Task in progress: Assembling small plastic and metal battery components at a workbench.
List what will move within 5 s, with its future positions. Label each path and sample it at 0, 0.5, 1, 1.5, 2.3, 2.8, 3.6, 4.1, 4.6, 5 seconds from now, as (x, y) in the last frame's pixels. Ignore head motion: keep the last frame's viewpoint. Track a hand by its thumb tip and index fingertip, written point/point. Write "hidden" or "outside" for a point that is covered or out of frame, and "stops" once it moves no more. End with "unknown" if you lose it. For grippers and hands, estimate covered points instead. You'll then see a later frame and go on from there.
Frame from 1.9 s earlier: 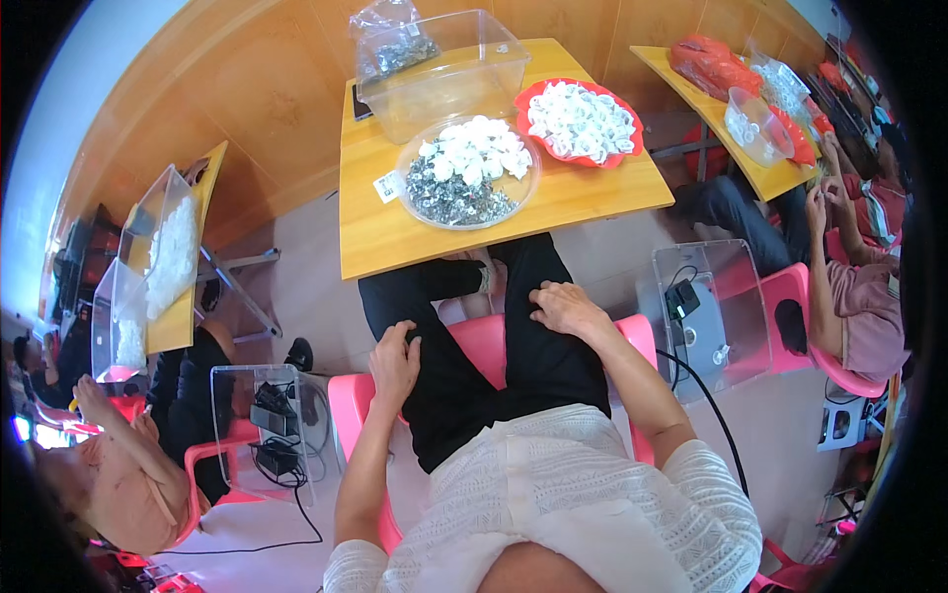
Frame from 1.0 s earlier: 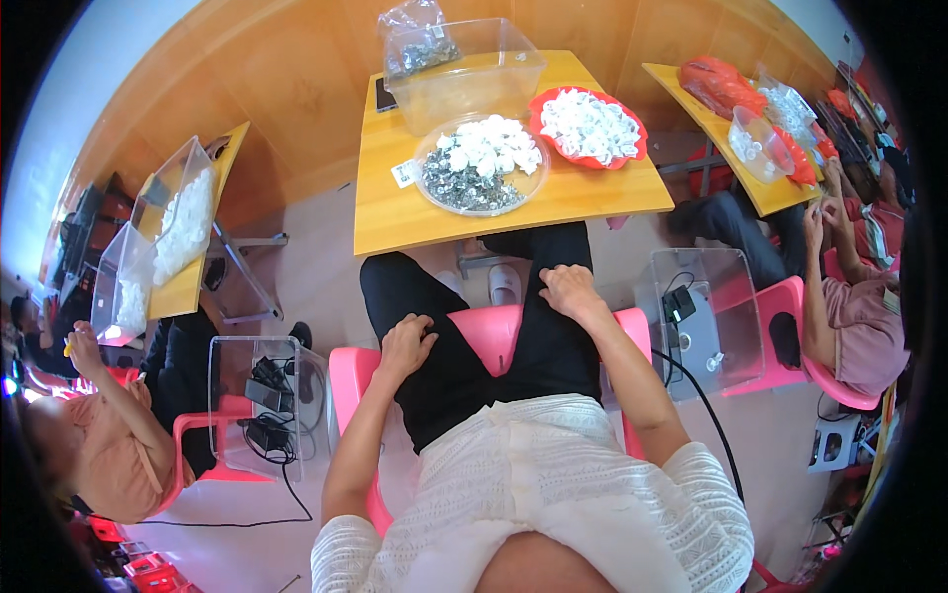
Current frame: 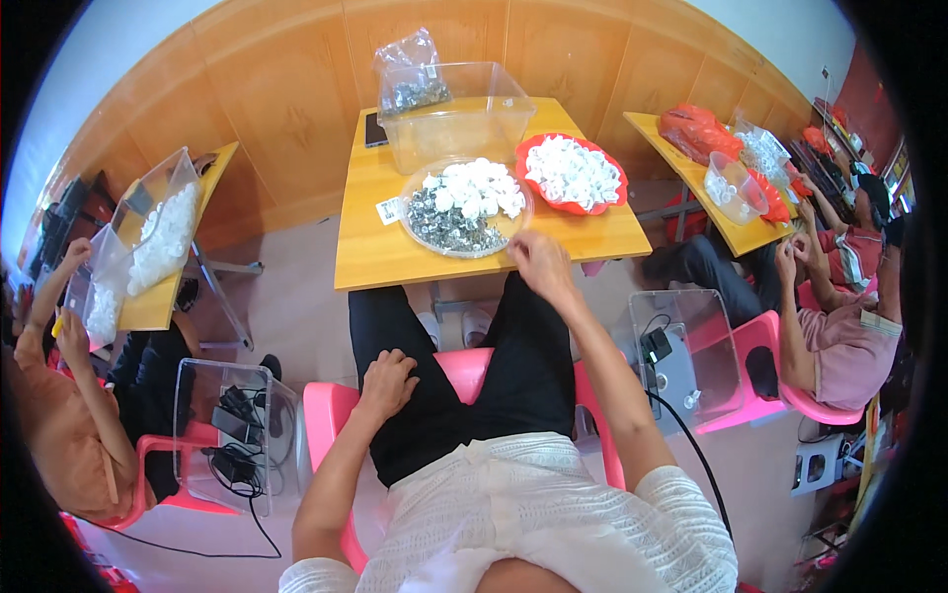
round white plastic cap: hidden hidden (495, 199) (495, 222) (482, 270) (476, 273) (451, 261) (456, 262) (465, 270) (475, 281)
small metal contact: hidden hidden hidden hidden hidden hidden hidden (490, 205) (479, 255) hidden
left hand: (414, 380)/(414, 367) (415, 381)/(416, 367) (477, 304)/(479, 291) (473, 228)/(472, 212) (473, 266)/(469, 257) (463, 271)/(471, 258) (435, 259)/(446, 249) (443, 261)/(453, 251) (470, 266)/(475, 256) (481, 279)/(475, 267)
right hand: (513, 248)/(515, 248) (496, 206)/(492, 200) (503, 203)/(496, 189) (512, 223)/(496, 205) (491, 257)/(485, 255) (514, 242)/(510, 238) (494, 226)/(494, 224) (496, 207)/(492, 202) (484, 250)/(483, 247) (481, 263)/(479, 262)

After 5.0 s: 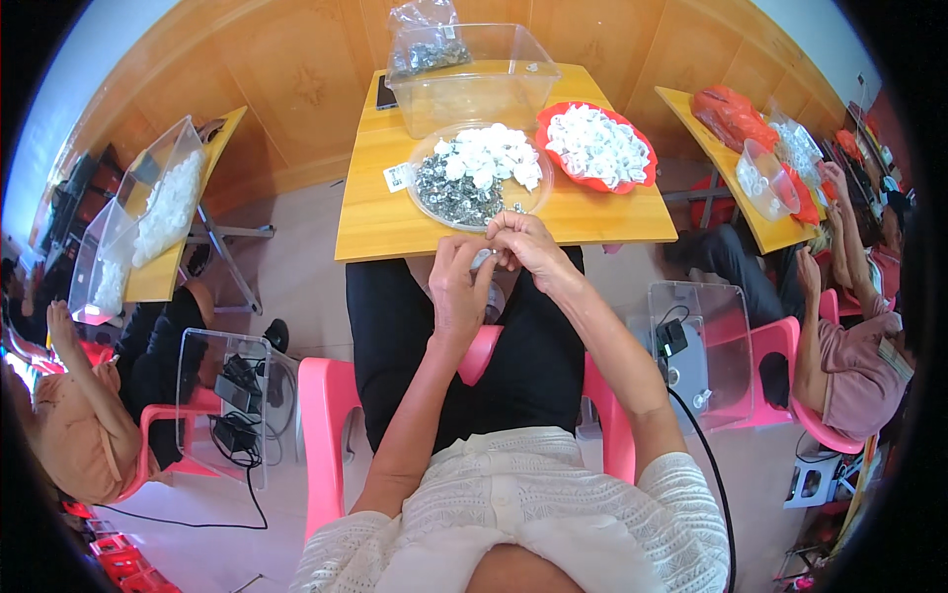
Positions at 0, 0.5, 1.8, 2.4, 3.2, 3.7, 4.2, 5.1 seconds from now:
round white plastic cap: (483, 259) (468, 262) (455, 251) (466, 256) (466, 253) (465, 246) stops
left hand: (489, 258)/(483, 245) (482, 254)/(475, 250) (443, 236)/(465, 227) (458, 243)/(475, 233) (456, 243)/(473, 234) (451, 241)/(468, 227) (461, 244)/(471, 225) (457, 239)/(461, 222)
right hand: (492, 239)/(489, 238) (483, 235)/(482, 241) (488, 246)/(487, 244) (482, 259)/(484, 252) (481, 255)/(482, 251) (485, 253)/(480, 244) (480, 250)/(482, 243) (479, 237)/(482, 233)

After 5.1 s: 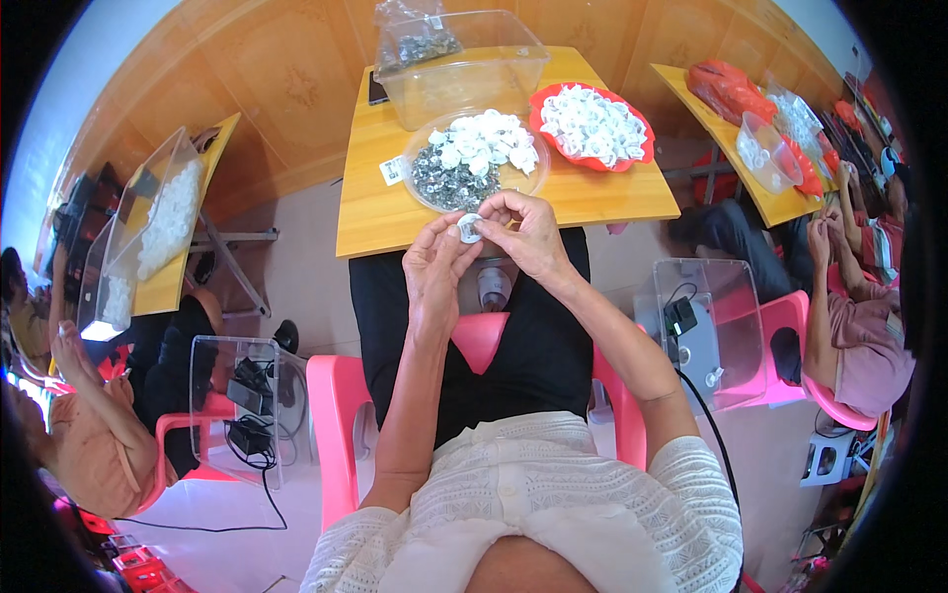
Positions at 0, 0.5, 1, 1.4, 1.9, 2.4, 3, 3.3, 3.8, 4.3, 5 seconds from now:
round white plastic cap: (470, 228) (461, 235) (459, 239) (458, 240) (467, 222) (495, 211) (636, 161) (618, 163) hidden hidden hidden
round white plastic cap: hidden hidden hidden hidden hidden hidden hidden hidden (522, 156) (512, 160) (487, 169)
left hand: (456, 226)/(459, 210) (457, 237)/(455, 220) (455, 240)/(453, 224) (454, 243)/(453, 226) (462, 223)/(464, 210) (485, 220)/(488, 200) (371, 181)/(365, 173) (380, 188)/(376, 181) (383, 189)/(382, 183) (386, 189)/(385, 181) (475, 186)/(471, 168)
right hand: (478, 224)/(481, 219) (469, 234)/(473, 227) (466, 238)/(471, 232) (464, 239)/(471, 236) (476, 223)/(482, 222) (500, 215)/(505, 213) (641, 164)/(648, 162) (619, 166)/(625, 164) (582, 156)/(586, 152) (531, 180)/(528, 164) (499, 190)/(498, 163)

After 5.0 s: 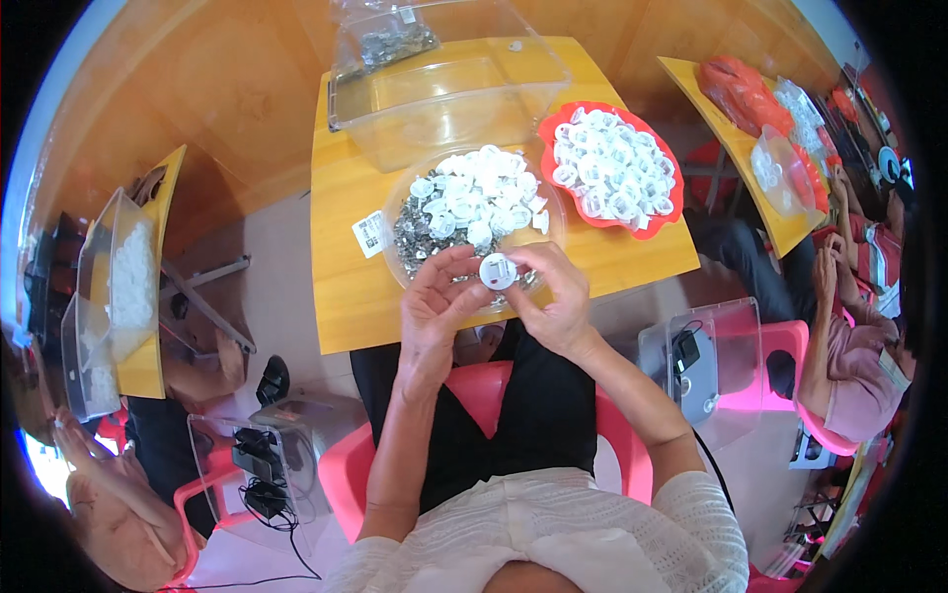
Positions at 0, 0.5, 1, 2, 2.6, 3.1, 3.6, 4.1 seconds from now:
round white plastic cap: (498, 271) (478, 291) (437, 297) (465, 292) (492, 292) (494, 294) (500, 300) (505, 309)
small metal contact: hidden hidden hidden (506, 252) (498, 296) (500, 298) (506, 303) hidden
left hand: (481, 284)/(472, 252) (473, 304)/(467, 273) (415, 304)/(421, 280) (441, 287)/(459, 269) (472, 289)/(489, 268) (475, 289)/(494, 269) (478, 287)/(501, 276) (486, 289)/(509, 287)
right hand: (509, 280)/(509, 254) (490, 308)/(488, 292) (549, 239)/(549, 233) (516, 256)/(513, 248) (510, 297)/(504, 287) (514, 299)/(508, 289) (517, 304)/(513, 296) (519, 314)/(518, 305)

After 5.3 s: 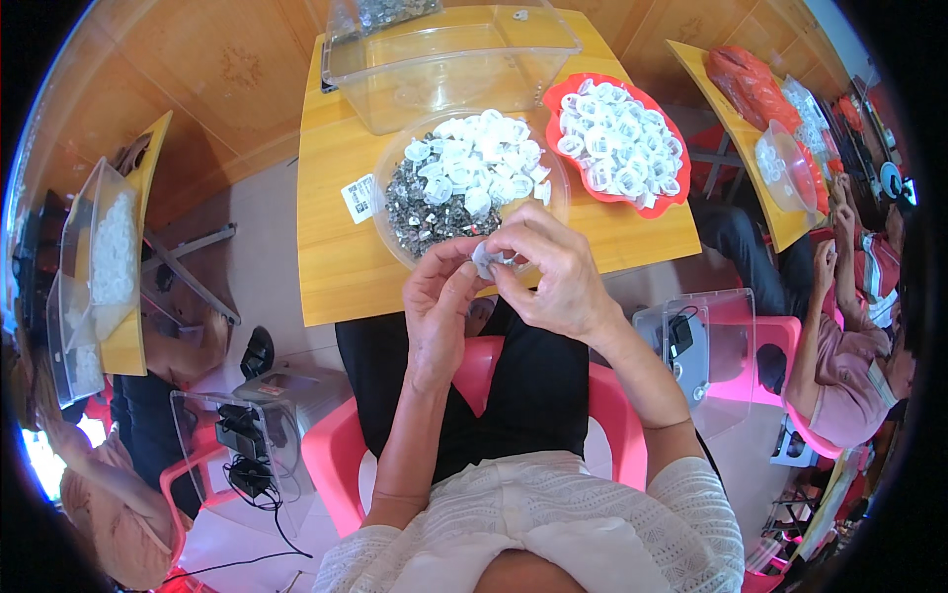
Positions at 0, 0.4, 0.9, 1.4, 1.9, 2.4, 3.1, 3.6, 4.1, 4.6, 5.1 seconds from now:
round white plastic cap: (484, 261) (481, 256) (489, 260) (476, 253) (474, 254) (473, 255) (464, 252) (670, 113) (640, 103) (626, 106) hidden
left hand: (468, 262)/(476, 240) (471, 267)/(474, 243) (470, 266)/(476, 239) (467, 259)/(464, 239) (461, 256)/(462, 246) (466, 257)/(465, 248) (458, 256)/(454, 245) (358, 251)/(348, 238) (367, 247)/(360, 234) (373, 246)/(366, 233) (373, 248)/(367, 237)
right hand: (499, 265)/(498, 251) (494, 262)/(496, 252) (494, 262)/(499, 242) (488, 257)/(491, 244) (489, 256)/(489, 244) (490, 254)/(488, 244) (479, 252)/(484, 241) (675, 121)/(678, 120) (648, 103)/(653, 100) (634, 109)/(636, 103) (543, 198)/(536, 179)

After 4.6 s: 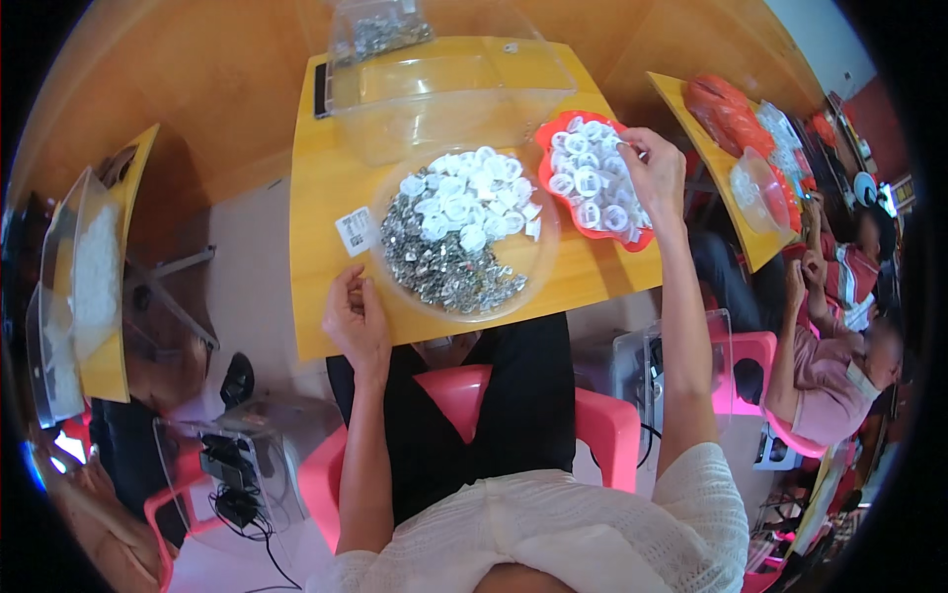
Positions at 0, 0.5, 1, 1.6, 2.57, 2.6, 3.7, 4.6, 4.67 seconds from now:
round white plastic cap: hidden hidden (522, 227) (495, 280) (446, 305) (448, 305) (478, 291) (491, 292) (491, 291)
left hand: (366, 281)/(359, 268) (366, 283)/(361, 272) (366, 282)/(362, 272) (477, 301)/(467, 260) (417, 292)/(448, 276) (416, 292)/(448, 277) (457, 282)/(473, 263) (474, 277)/(489, 270) (473, 277)/(488, 269)
right hand: (621, 147)/(623, 140) (533, 234)/(526, 216) (526, 239)/(528, 222) (505, 281)/(499, 259) (534, 241)/(527, 233) (536, 240)/(530, 234) (507, 296)/(503, 287) stops

